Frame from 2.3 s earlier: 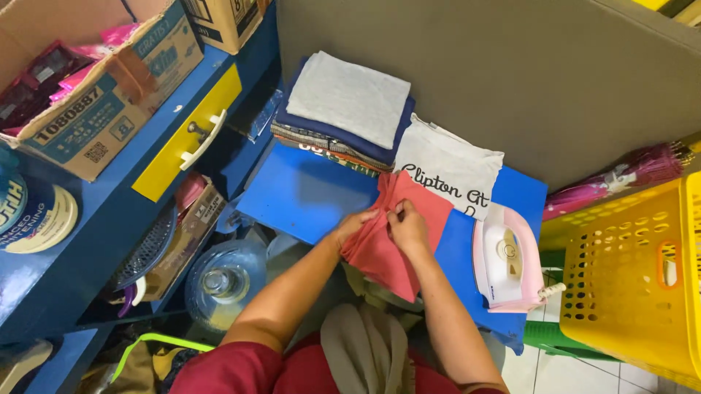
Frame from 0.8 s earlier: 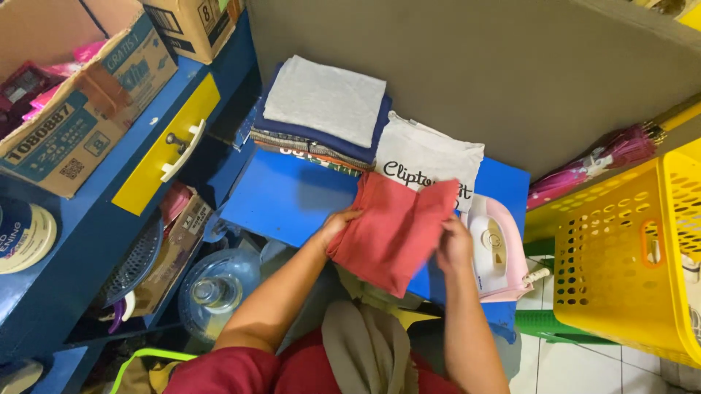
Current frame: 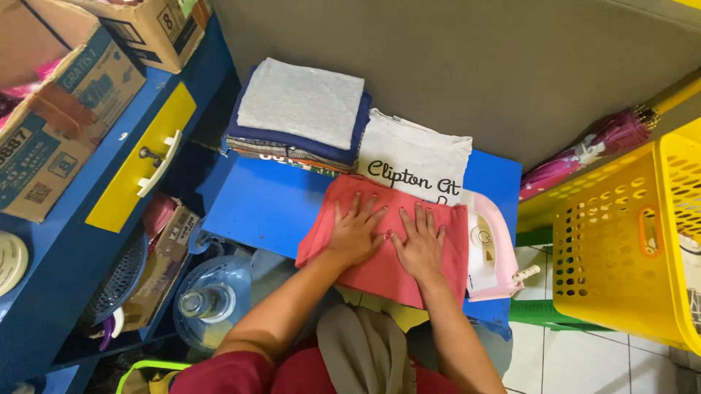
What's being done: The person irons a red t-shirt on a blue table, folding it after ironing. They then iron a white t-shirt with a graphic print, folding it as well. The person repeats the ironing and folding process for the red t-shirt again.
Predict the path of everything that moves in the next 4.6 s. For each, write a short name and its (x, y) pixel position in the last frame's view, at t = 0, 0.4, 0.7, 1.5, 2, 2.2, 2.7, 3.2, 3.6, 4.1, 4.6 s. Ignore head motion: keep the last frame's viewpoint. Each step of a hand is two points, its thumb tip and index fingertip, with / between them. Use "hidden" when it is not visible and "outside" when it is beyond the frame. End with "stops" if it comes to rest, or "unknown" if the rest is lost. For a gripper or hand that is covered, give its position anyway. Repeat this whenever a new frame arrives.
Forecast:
pink and white iron: (490, 247) (490, 247) (491, 247) (442, 259) (460, 247) (435, 234) (395, 211) (374, 221) (373, 240) (396, 261) (369, 255)
left hand: (384, 237)/(385, 210) (377, 238)/(374, 205) (375, 239)/(374, 205) (403, 252)/(400, 215) (383, 234)/(377, 204) (384, 236)/(376, 203) (366, 235)/(354, 190) (329, 214)/(311, 186) (320, 202)/(312, 185) (319, 189)/(327, 180) (328, 188)/(330, 175)
right hand: (391, 234)/(401, 211) (415, 227)/(426, 208) (479, 229)/(508, 215) (450, 254)/(458, 237) (472, 240)/(476, 222) (446, 229)/(446, 209) (402, 208)/(404, 188) (381, 211)/(379, 192) (376, 237)/(373, 216) (394, 246)/(386, 221) (373, 246)/(368, 226)

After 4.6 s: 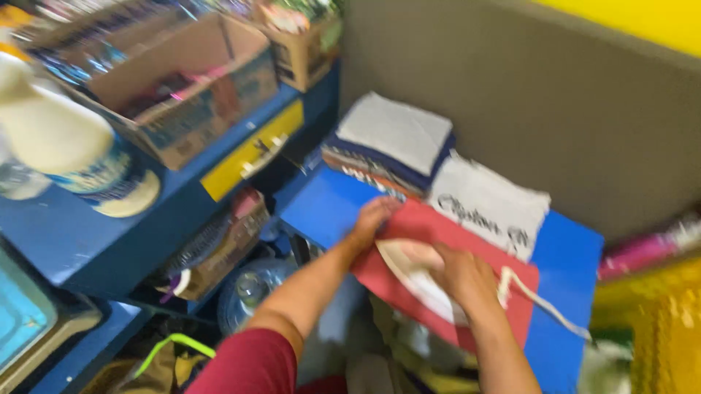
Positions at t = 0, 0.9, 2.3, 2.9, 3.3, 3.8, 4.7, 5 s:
red t-shirt: (440, 257) (440, 257) (440, 257) (440, 257) (440, 257) (440, 257) (424, 260) (414, 258)
pink and white iron: (427, 276) (422, 299) (488, 295) (536, 316) (558, 307) (569, 299) (576, 298) (576, 298)
left hand: (392, 212)/(397, 200) (389, 213)/(395, 198) (437, 285)/(440, 246) (465, 279)/(468, 249) (493, 297)/(495, 269) (495, 297)/(497, 269) (433, 242)/(442, 231) (411, 231)/(411, 236)
right hand: (432, 268)/(430, 250) (435, 301)/(432, 277) (507, 288)/(513, 278) (574, 305)/(573, 302) (600, 291)/(594, 291) (565, 274)/(592, 258) (460, 267)/(483, 247) (438, 260)/(450, 242)

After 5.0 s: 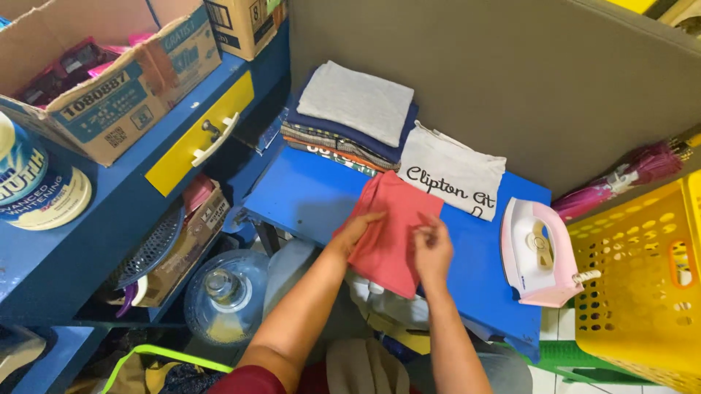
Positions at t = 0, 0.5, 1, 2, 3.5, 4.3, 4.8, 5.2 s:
red t-shirt: (394, 232) (398, 232) (437, 248) (439, 252) (440, 242) stops
pink and white iron: (539, 252) (539, 252) (539, 252) (539, 252) (539, 252) (492, 248) (449, 246) (431, 253)
left hand: (386, 205)/(385, 210) (392, 217)/(394, 195) (443, 260)/(451, 235) (433, 231)/(434, 200) (423, 223)/(423, 201) (396, 250)/(392, 249) (392, 252)/(391, 250) (397, 256)/(391, 252)
right hand: (415, 231)/(425, 212) (421, 245)/(441, 224) (453, 247)/(466, 229) (444, 244)/(459, 223) (462, 238)/(480, 215) (503, 246)/(519, 225) (455, 242)/(458, 218) (443, 253)/(445, 229)

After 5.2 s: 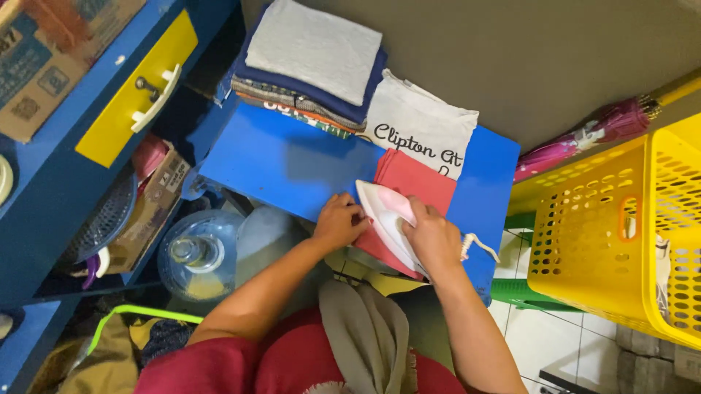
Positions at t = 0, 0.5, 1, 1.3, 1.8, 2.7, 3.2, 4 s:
red t-shirt: (410, 208) (410, 208) (410, 208) (410, 208) (410, 208) (406, 211) (415, 175) (400, 195)
pink and white iron: (394, 225) (431, 188) (402, 243) (413, 239) (478, 230) (493, 230) (493, 230) (481, 223)
left hand: (364, 223)/(358, 219) (364, 233)/(358, 221) (338, 210)/(338, 180) (369, 198)/(370, 177) (410, 240)/(414, 209) (411, 230)/(413, 201) (355, 152)/(383, 166) (392, 216)/(394, 187)
right hand: (406, 224)/(410, 201) (439, 182)/(442, 159) (415, 253)/(410, 227) (421, 245)/(430, 222) (485, 226)/(500, 216) (418, 228)/(431, 217) (400, 221)/(393, 212) (490, 221)/(510, 203)

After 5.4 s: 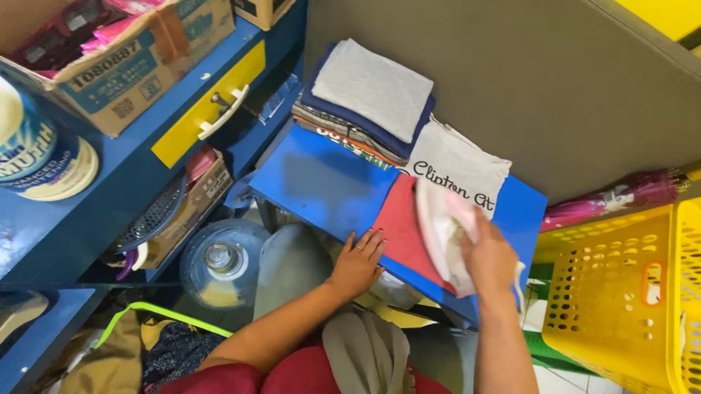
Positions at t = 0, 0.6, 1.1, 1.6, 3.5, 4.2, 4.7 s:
red t-shirt: (416, 230) (416, 230) (416, 230) (416, 230) (416, 230) (444, 247) (461, 165)
pink and white iron: (451, 234) (426, 228) (420, 261) (440, 277) (537, 259) stops
left hand: (382, 270)/(386, 242) (379, 270)/(387, 244) (372, 259)/(378, 254) (419, 234)/(419, 216) (398, 226)/(393, 203) (402, 227)/(420, 209) (436, 180)/(448, 162)
right hand: (466, 239)/(477, 213) (437, 225)/(442, 196) (427, 261)/(428, 230) (441, 266)/(441, 236) (461, 264)/(477, 258) (465, 273)/(468, 254) (478, 200)/(494, 183)

